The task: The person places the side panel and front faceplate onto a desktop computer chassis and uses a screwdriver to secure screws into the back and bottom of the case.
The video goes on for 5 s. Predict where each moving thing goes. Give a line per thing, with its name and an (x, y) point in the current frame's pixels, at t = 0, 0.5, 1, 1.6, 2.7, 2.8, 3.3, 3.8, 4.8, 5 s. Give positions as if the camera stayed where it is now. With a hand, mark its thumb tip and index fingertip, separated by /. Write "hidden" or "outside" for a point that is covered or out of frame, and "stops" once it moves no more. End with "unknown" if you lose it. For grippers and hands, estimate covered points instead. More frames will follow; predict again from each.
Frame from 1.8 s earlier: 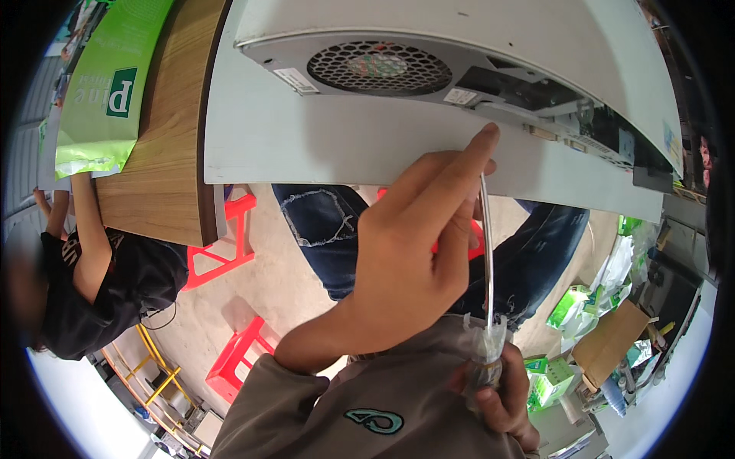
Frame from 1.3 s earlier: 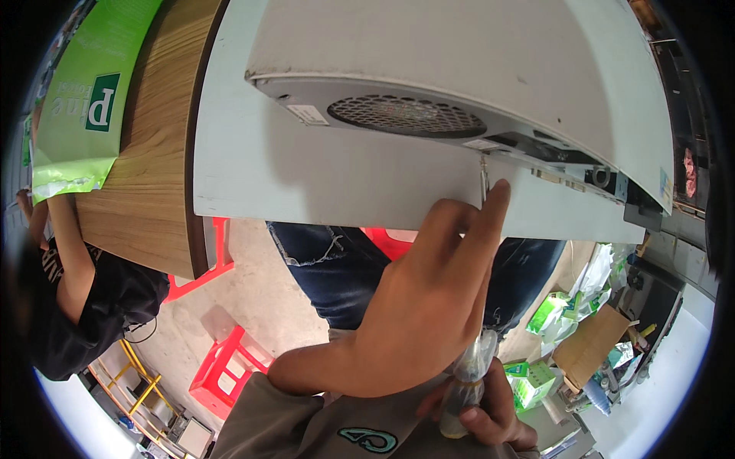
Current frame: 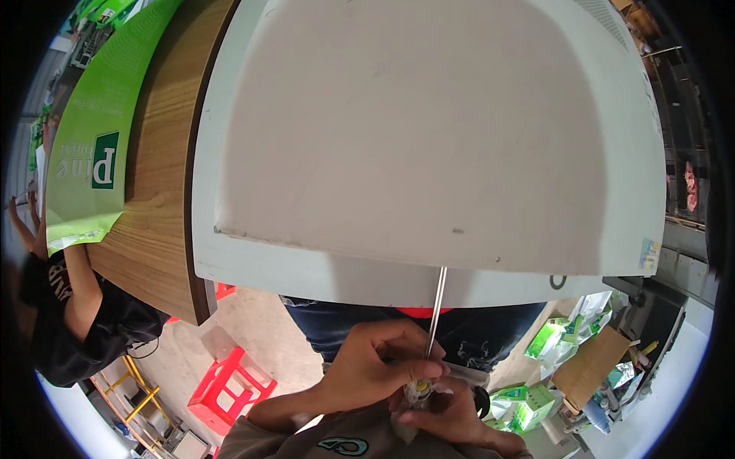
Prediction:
clear-handled screwdriver: (431, 342) (420, 337) (425, 342) (414, 354) (416, 355) (420, 360) (410, 332) (424, 338) (424, 361) (424, 350)
left hand: (434, 361)/(439, 351) (427, 358)/(423, 340) (434, 352)/(441, 335) (427, 339)/(432, 334) (422, 348)/(433, 336) (389, 349)/(402, 326) (371, 410)/(386, 395) (394, 424)/(404, 373) (432, 344)/(441, 343) (441, 353)/(439, 351)
right hand: (402, 418)/(402, 377) (401, 411)/(394, 377) (411, 433)/(389, 391) (395, 421)/(389, 372) (414, 417)/(386, 385) (431, 409)/(393, 388) (410, 396)/(390, 362) (441, 351)/(402, 376) (450, 377)/(388, 377) (412, 410)/(393, 378)

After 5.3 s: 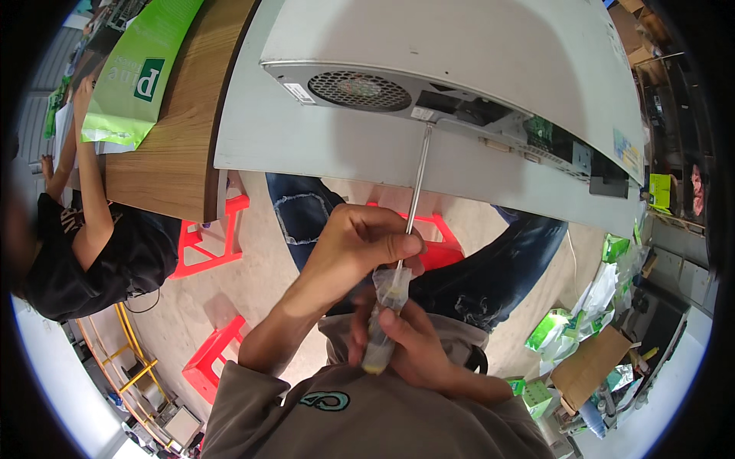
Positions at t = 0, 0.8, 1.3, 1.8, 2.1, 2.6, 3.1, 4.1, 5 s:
clear-handled screwdriver: (404, 248) (409, 248) (411, 244) (423, 240) (424, 242) (425, 239) (429, 242) (446, 270) (464, 272)
white desktop computer case: (477, 55) (477, 55) (477, 55) (477, 55) (477, 55) (477, 55) (467, 12) (451, 70) (445, 80)
left hand: (424, 249)/(417, 252) (422, 213)/(428, 220) (412, 209)/(428, 220) (424, 218)/(438, 227) (436, 210)/(447, 218) (485, 118)/(479, 114) outside outside outside
right hand: (389, 300)/(363, 302) (399, 307)/(362, 304) (411, 307)/(392, 292) (410, 304)/(400, 277) (447, 310)/(401, 312) (403, 298)/(424, 256) (424, 296)/(452, 262) (460, 325)/(436, 281) (499, 317)/(442, 282)

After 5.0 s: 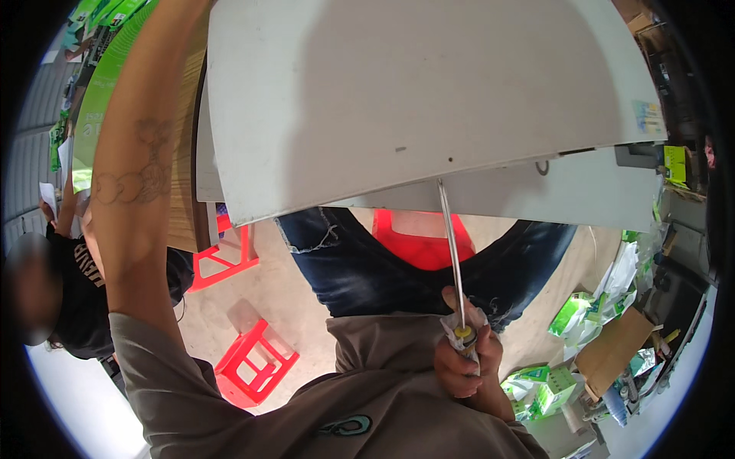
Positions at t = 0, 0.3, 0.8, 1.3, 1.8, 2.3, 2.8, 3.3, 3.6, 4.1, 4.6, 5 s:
clear-handled screwdriver: (458, 282) (467, 281) (465, 310) (458, 289) (446, 283) (461, 287) (434, 289) (672, 291) (643, 246) (643, 278) (483, 326) (443, 323)
white desktop computer case: (425, 75) (469, 45) (469, 45) (425, 41) (418, 54) (419, 67) (411, 57) (415, 40) (408, 40) (419, 35) (425, 68) (425, 68)
small silver screw: hidden hidden hidden hidden hidden hidden hidden (679, 167) (637, 145) (643, 150) (402, 250) (374, 264)
right hand: (497, 329)/(436, 294) (503, 319)/(445, 284) (478, 381)/(497, 318) (454, 358)/(472, 343) (475, 347)/(446, 312) (468, 365)/(486, 316) (467, 347)/(429, 315) (654, 356)/(672, 310) (636, 303)/(649, 264) (630, 332)/(645, 294) (525, 374)/(525, 326) (498, 383)/(506, 356)

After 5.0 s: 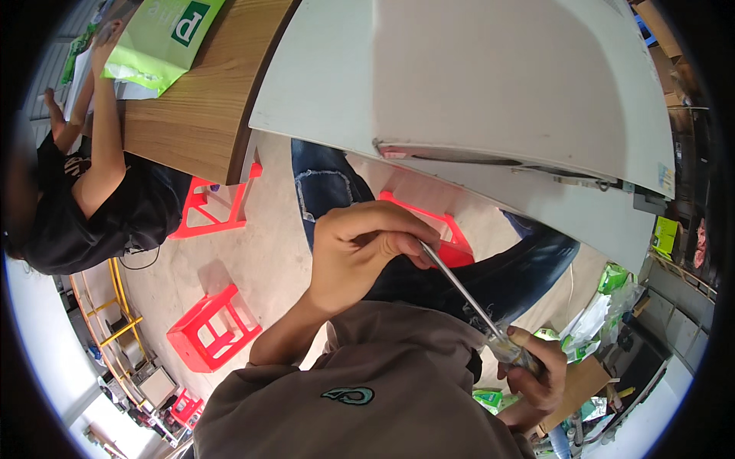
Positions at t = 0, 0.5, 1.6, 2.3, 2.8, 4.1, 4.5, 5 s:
clear-handled screwdriver: (478, 310) (462, 333) (463, 329) (450, 319) (435, 295) (429, 283) (422, 273) (405, 278)
small silver screw: (420, 242) (387, 273) (393, 263) (378, 248) (401, 196) hidden (408, 165) (403, 157)
left hand: (419, 234)/(428, 235) (370, 285)/(397, 266) (370, 267)/(383, 244) (352, 257)/(378, 242) (383, 200)/(412, 204) (390, 173)/(417, 168) (400, 183)/(429, 169) (397, 208)/(428, 206)
right hand: (500, 380)/(514, 354) (508, 399)/(520, 359) (506, 397)/(516, 362) (497, 382)/(500, 350) (445, 369)/(456, 323) (430, 354)/(444, 312) (419, 346)/(436, 300) (415, 351)/(400, 299)

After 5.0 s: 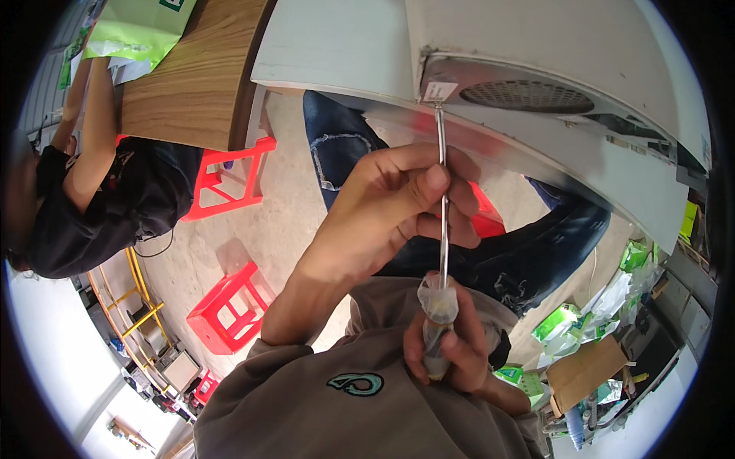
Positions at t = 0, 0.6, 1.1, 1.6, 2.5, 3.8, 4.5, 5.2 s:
clear-handled screwdriver: (444, 250) (441, 255) (442, 246) (440, 238) (425, 240) (408, 232) (420, 238) (394, 216)
small silver screw: (439, 107) (434, 107) (430, 105) (424, 105) (407, 85) (385, 68) (398, 60) (372, 61)
left hand: (438, 164)/(471, 164) (449, 172)/(455, 160) (456, 176)/(452, 162) (456, 186)/(456, 185) (438, 163)/(443, 172) (427, 152)/(413, 158) (403, 126)/(432, 147) (403, 132)/(419, 144)
right hand: (453, 336)/(435, 275) (468, 318)/(416, 278) (452, 316)/(421, 266) (436, 325)/(410, 268) (449, 304)/(381, 263) (429, 276)/(375, 258) (442, 299)/(392, 245) (377, 284)/(381, 237)

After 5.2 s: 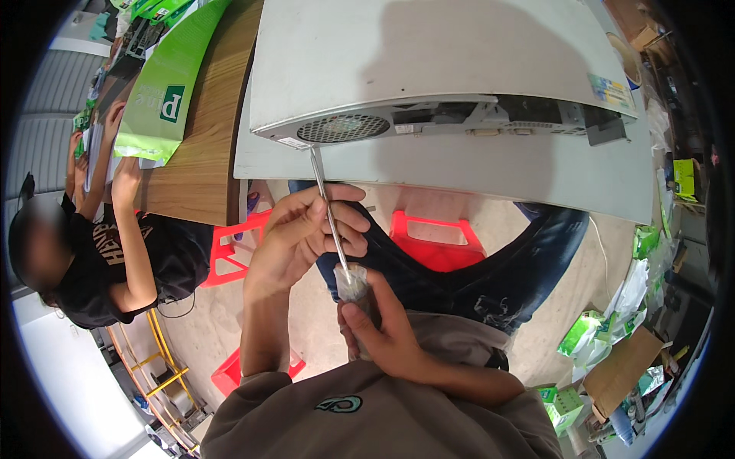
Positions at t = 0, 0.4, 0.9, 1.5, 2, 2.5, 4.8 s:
clear-handled screwdriver: (342, 258) (341, 259) (339, 262) (334, 258) (334, 255) (344, 240) (358, 268)
white desktop computer case: (436, 57) (436, 57) (436, 57) (436, 57) (436, 57) (449, 40) hidden
left hand: (327, 199)/(350, 203) (325, 201)/(350, 203) (323, 195)/(344, 206) (319, 193)/(336, 206) outside outside unknown
right hand: (341, 311)/(346, 277) (350, 316)/(342, 291) (374, 312)/(326, 291) (341, 301)/(336, 274) (333, 315)/(343, 264) (342, 299)/(356, 241) (375, 268)/(330, 264)

